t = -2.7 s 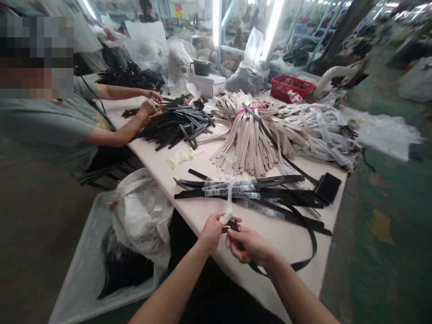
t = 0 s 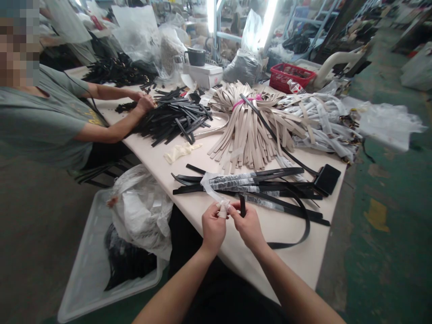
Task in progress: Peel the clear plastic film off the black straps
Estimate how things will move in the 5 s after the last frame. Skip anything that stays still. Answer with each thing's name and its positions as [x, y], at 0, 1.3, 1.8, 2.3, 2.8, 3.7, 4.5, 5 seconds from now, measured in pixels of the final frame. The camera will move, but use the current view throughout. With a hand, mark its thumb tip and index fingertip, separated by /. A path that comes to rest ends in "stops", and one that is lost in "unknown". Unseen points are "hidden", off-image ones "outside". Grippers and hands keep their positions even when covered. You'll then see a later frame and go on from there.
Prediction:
black strap: [302, 240] [304, 248] [306, 250] [312, 251] [310, 240] [312, 240] stops
clear plastic sleeve: [207, 184] [203, 185] [204, 184] [209, 182] [204, 187] [212, 181] [204, 185] [195, 189]
left hand: [229, 207]/[230, 207] [221, 199]/[223, 210] [223, 201]/[226, 205] [230, 207]/[230, 213] [228, 208]/[227, 220] [234, 214]/[236, 218] [231, 212]/[233, 220] [228, 213]/[231, 218]
right hand: [227, 207]/[226, 209] [227, 209]/[223, 229] [226, 214]/[225, 235] [226, 216]/[229, 237] [231, 214]/[234, 234] [227, 219]/[234, 239] [226, 219]/[233, 235] [233, 211]/[235, 201]

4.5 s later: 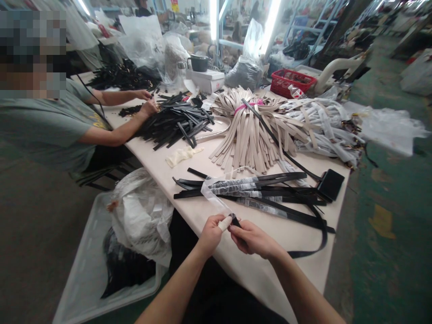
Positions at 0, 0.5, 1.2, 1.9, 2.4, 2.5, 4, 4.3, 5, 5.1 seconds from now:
black strap: [317, 250] [319, 253] [316, 246] [311, 247] [296, 248] [294, 250] [256, 267] [251, 261] [245, 231] [235, 219]
clear plastic sleeve: [206, 190] [198, 195] [201, 195] [197, 193] [209, 186] [209, 189] [208, 190] [216, 196] [216, 189] [211, 185]
left hand: [234, 218]/[236, 227] [231, 219]/[234, 225] [229, 214]/[231, 219] [234, 218]/[232, 227] [234, 220]/[232, 227] [230, 218]/[228, 226] [228, 208]/[234, 221] [237, 213]/[245, 224] [239, 207]/[246, 219] [236, 206]/[241, 217]
right hand: [228, 226]/[236, 243] [236, 218]/[238, 207] [245, 219]/[242, 227] [240, 226]/[237, 231] [236, 229]/[233, 243] [235, 231]/[232, 243] [234, 241]/[230, 256] [241, 237]/[236, 254] [243, 232]/[241, 246] [242, 232]/[240, 246]

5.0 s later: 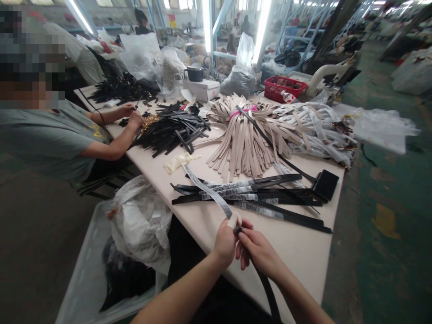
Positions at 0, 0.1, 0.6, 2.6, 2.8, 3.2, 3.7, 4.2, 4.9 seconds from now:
black strap: [239, 233] [230, 222] [229, 216] [249, 195] [247, 182] [231, 185] [231, 181] [235, 183] [228, 187]
clear plastic sleeve: [211, 193] [206, 189] [210, 193] [215, 190] [222, 184] [222, 185] [226, 180] [229, 182] [217, 185]
black strap: [273, 148] [273, 148] [273, 148] [273, 148] [273, 148] [274, 150] [273, 142] [269, 142] [236, 192]
left hand: [233, 210]/[240, 221] [230, 209]/[235, 219] [237, 218]/[240, 225] [246, 200]/[242, 199] [248, 187]/[247, 189] [260, 198]/[266, 190] [212, 192]/[221, 185] [225, 193]/[228, 178] [243, 190]/[243, 189]

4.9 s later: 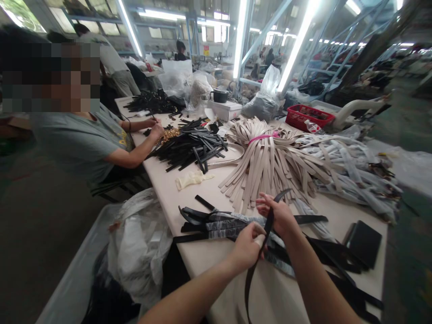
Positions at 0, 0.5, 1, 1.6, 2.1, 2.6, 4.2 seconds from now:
black strap: [260, 248] [259, 267] outside outside outside [265, 298] outside
clear plastic sleeve: hidden hidden [150, 235] [200, 248] [224, 230] [273, 205] [242, 205]
clear plastic sleeve: hidden hidden hidden hidden [211, 228] [211, 164] [214, 170]
left hand: [263, 236]/[263, 233] [160, 209]/[159, 205] [150, 236]/[149, 238] [206, 252]/[200, 243] [212, 221]/[214, 224] [211, 164]/[208, 161] [240, 232]/[224, 216]
right hand: [267, 194]/[265, 196] [263, 218]/[258, 223] [235, 237]/[231, 241] [204, 239]/[210, 241] [236, 222]/[234, 228] [272, 215]/[274, 200] [242, 201]/[252, 201]

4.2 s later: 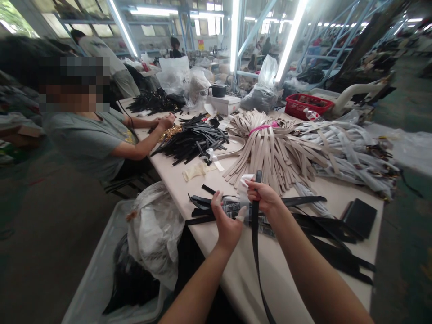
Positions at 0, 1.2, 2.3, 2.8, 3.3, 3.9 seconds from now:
black strap: [257, 265] [272, 287] [280, 300] [278, 300] [271, 296] [262, 271]
clear plastic sleeve: [244, 186] [239, 202] [238, 206] [237, 207] [232, 205] [242, 201]
left hand: [243, 208]/[228, 196] [249, 212]/[250, 211] [246, 208]/[249, 213] [243, 217]/[248, 220] [246, 236]/[249, 235] [248, 222]/[254, 233]
right hand: [244, 183]/[253, 183] [246, 210]/[247, 214] [248, 219]/[243, 229] [247, 233]/[243, 241] [246, 246]/[240, 255] [251, 252]/[246, 265]

